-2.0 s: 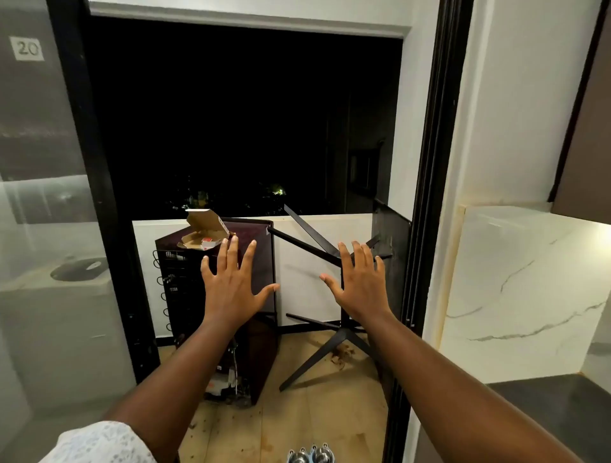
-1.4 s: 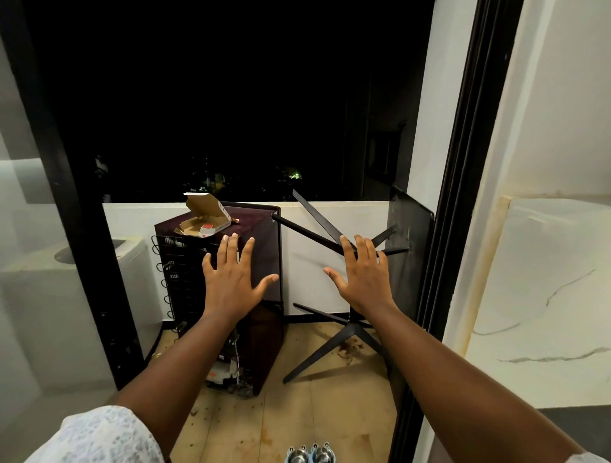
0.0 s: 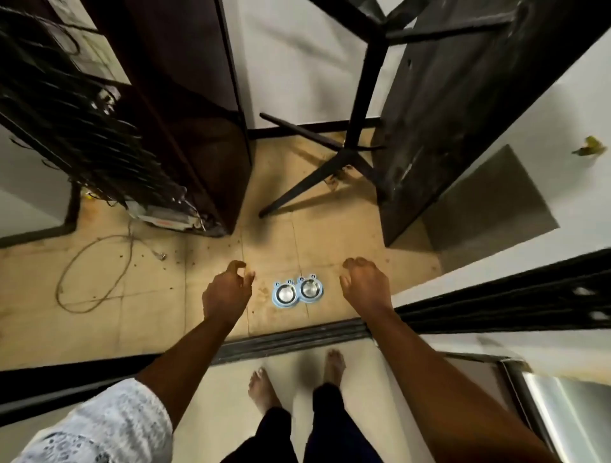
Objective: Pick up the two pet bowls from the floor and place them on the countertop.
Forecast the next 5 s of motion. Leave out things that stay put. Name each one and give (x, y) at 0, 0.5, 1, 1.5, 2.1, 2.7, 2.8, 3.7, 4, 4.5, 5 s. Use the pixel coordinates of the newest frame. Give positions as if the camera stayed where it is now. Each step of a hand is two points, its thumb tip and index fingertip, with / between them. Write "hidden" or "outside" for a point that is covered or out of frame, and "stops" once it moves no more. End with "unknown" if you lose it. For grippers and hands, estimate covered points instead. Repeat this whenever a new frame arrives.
steel pet bowl: (285, 294) (285, 294) (285, 294) (285, 294) (282, 293) (284, 281) (279, 280) (400, 330) outside outside outside
steel pet bowl: (310, 288) (310, 288) (310, 288) (309, 289) (311, 289) (328, 271) (333, 272) (493, 396) outside outside outside
left hand: (253, 269)/(245, 265) (269, 285)/(268, 292) (282, 301)/(281, 311) (283, 302)/(275, 304) (278, 301)/(272, 297) (271, 287)/(265, 283) (265, 284)/(259, 277) (383, 337)/(379, 315) outside outside outside
right hand: (346, 280)/(349, 273) (325, 284)/(330, 283) (317, 289)/(322, 293) (314, 293)/(323, 291) (317, 292)/(320, 292) (339, 279)/(341, 279) (346, 278)/(348, 278) (520, 418)/(506, 413) outside outside outside

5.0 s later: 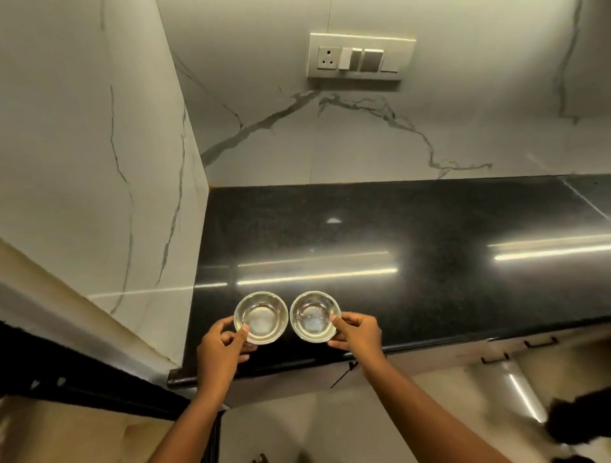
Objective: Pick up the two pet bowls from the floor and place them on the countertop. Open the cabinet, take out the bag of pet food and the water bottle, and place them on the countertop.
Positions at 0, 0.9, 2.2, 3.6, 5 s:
steel pet bowl: (315, 317) (305, 314) (347, 295) hidden hidden
left hand: (246, 328)/(239, 318) (240, 330)/(233, 321) (376, 197)/(366, 165) outside outside
right hand: (332, 318)/(333, 318) (327, 319)/(332, 318) (428, 178)/(454, 152) outside outside

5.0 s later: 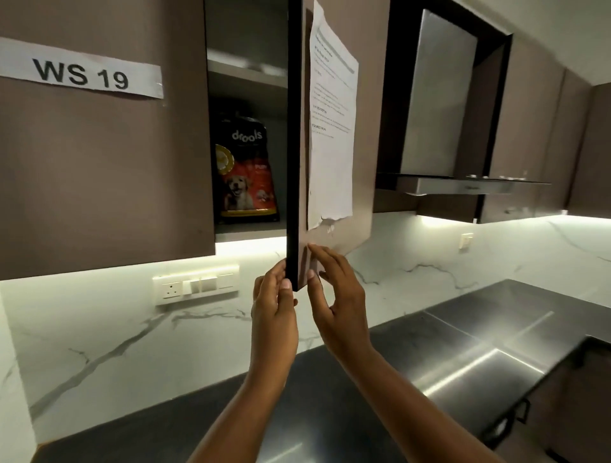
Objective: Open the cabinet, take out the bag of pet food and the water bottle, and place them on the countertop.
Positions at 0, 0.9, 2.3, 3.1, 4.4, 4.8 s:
brown cabinet door with paper sheet: (339, 129) (423, 138) (457, 100) (379, 163) stops
left hand: (285, 277)/(286, 257) (445, 315)/(446, 273) (567, 291)/(543, 263) (328, 241)/(300, 216) (247, 210)/(232, 192) (256, 207)/(219, 193)
right hand: (311, 270)/(312, 246) (458, 270)/(471, 242) (602, 266)/(595, 241) (336, 235)/(346, 208) (252, 204)/(263, 183) (258, 206)/(266, 183)

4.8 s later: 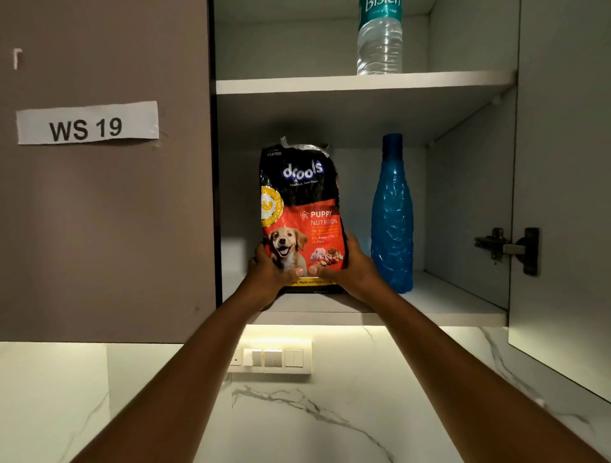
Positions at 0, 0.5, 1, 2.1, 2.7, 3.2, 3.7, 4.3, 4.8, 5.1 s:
black and red pet food bag: (302, 218) (301, 217) (268, 297) outside outside outside stops
left hand: (308, 271)/(275, 247) (305, 286)/(256, 249) (250, 427)/(224, 333) outside outside outside (284, 333)/(290, 314) (360, 241)/(355, 222) (358, 249)/(349, 226) (346, 258)/(338, 230)
right hand: (310, 269)/(333, 235) (313, 289)/(340, 241) (272, 420)/(331, 320) outside outside outside (370, 345)/(391, 322) (382, 231)/(424, 209) (378, 232)/(402, 218) (378, 234)/(409, 217)

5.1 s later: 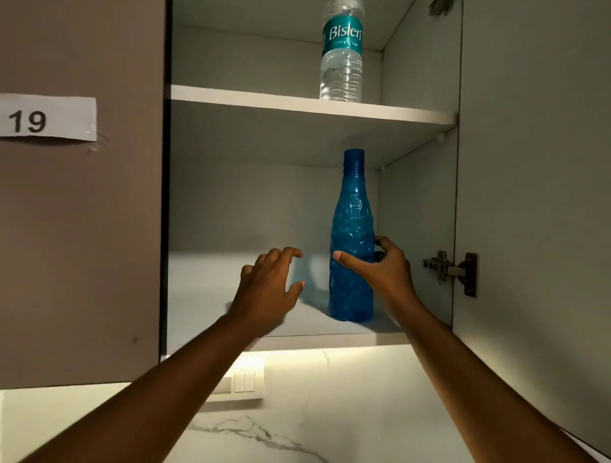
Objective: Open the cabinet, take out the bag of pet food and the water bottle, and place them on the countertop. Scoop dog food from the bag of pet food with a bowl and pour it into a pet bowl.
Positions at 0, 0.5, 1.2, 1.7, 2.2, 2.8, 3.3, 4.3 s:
blue water bottle: (351, 239) (275, 284) outside outside outside stops
left hand: (305, 277)/(298, 249) (300, 319)/(290, 276) outside outside outside outside outside outside
right hand: (337, 254)/(365, 237) (339, 281)/(380, 250) outside outside outside outside outside outside

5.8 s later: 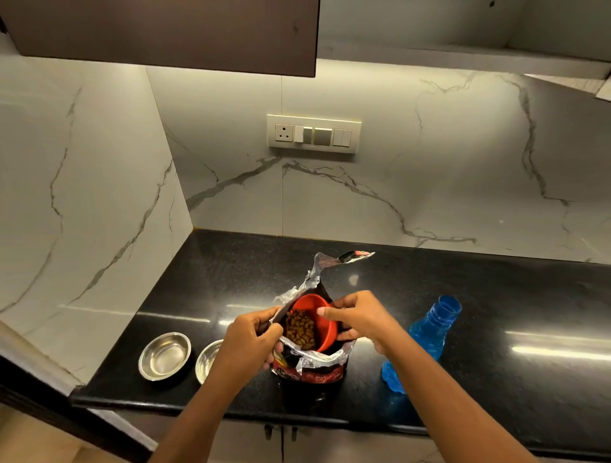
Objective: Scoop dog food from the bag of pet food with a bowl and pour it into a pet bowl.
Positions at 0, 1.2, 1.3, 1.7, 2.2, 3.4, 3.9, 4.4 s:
red plastic bowl: (311, 324) (310, 324) (314, 320) (326, 302) (310, 287) (174, 328) (161, 328) (172, 297)
left hand: (274, 327)/(288, 304) (274, 327)/(288, 306) (276, 320)/(283, 302) (269, 297)/(270, 296) (245, 306)/(237, 296) (137, 364)/(142, 358) (137, 361)/(140, 356) (155, 312)/(158, 301)
right hand: (321, 315)/(331, 313) (318, 315)/(328, 311) (326, 310)/(332, 309) (349, 296)/(341, 302) (333, 276)/(326, 281) (170, 332)/(186, 318) (152, 348)/(166, 316) (181, 294)/(199, 278)

